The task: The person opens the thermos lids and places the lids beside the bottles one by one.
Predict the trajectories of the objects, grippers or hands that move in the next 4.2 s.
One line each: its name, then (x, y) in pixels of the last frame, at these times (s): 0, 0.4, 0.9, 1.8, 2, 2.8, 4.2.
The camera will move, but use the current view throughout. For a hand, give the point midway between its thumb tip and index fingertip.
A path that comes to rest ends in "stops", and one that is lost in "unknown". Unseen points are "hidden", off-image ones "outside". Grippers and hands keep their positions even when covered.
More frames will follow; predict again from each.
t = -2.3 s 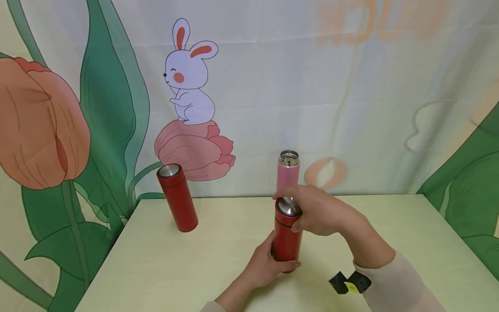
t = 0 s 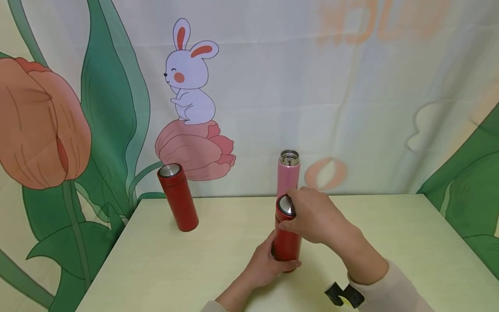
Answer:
red thermos lid: (286, 208) (287, 209) (289, 210) (290, 210) (290, 210) (291, 211) (294, 202)

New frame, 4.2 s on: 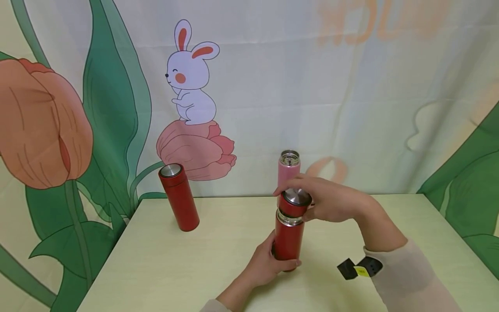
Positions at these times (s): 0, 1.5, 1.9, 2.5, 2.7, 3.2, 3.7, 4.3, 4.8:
red thermos bottle: (288, 243) (289, 240) (289, 241) (289, 241) (288, 241) (288, 241) (288, 241) (286, 236) (274, 227)
red thermos lid: (295, 202) (314, 210) (314, 218) (313, 228) (312, 234) (311, 238) (310, 240) (309, 237) (304, 233)
left hand: (284, 233) (284, 234) (284, 234) (284, 235) (284, 235) (285, 235) (284, 236) (282, 233) (271, 224)
right hand: (278, 203) (296, 206) (296, 212) (295, 222) (295, 226) (295, 231) (293, 232) (292, 229) (292, 226)

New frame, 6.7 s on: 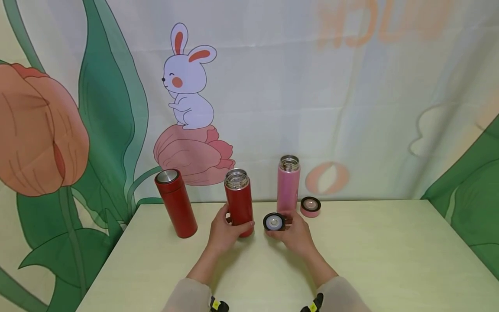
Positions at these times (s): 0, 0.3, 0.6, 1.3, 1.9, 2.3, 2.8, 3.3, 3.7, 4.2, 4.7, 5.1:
red thermos bottle: (241, 205) (239, 203) (238, 200) (233, 196) (233, 193) stops
red thermos lid: (274, 223) (270, 220) (265, 217) (260, 213) (258, 210) stops
left hand: (241, 205) (239, 202) (237, 200) (234, 196) (234, 194) (233, 193) (230, 193) (224, 204) (220, 214) (203, 220) (182, 219) (176, 211)
right hand: (265, 215) (262, 212) (258, 211) (253, 206) (251, 205) (250, 204) (251, 205) (254, 213) (243, 216) (222, 216) (208, 214) (202, 211)

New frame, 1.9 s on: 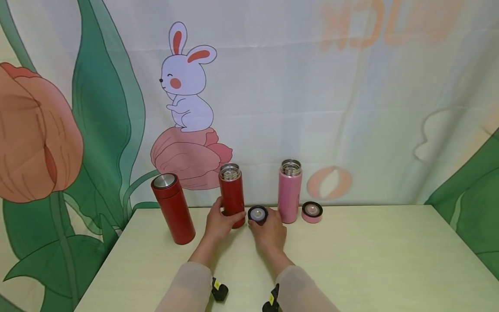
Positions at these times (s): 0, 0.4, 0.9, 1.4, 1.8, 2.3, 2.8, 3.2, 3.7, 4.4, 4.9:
left hand: (233, 198) (232, 198) (229, 197) (223, 209) (218, 219) (201, 226) (180, 224) (174, 216) (178, 207) (182, 207) (183, 206)
right hand: (250, 209) (250, 208) (251, 210) (254, 218) (242, 222) (221, 222) (206, 220) (201, 216) (194, 213) stops

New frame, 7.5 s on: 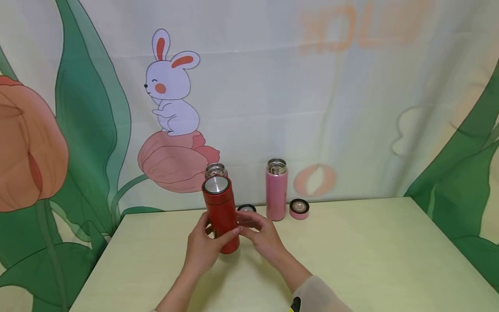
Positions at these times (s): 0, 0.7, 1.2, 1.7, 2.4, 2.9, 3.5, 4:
red thermos bottle with lid: (222, 215) (247, 222) (260, 230) (267, 236) (272, 243) stops
left hand: (226, 211) (248, 217) (259, 224) (264, 231) (269, 237) stops
right hand: (232, 213) (254, 220) (264, 227) (270, 232) (272, 235) (272, 235) (276, 221) (276, 208)

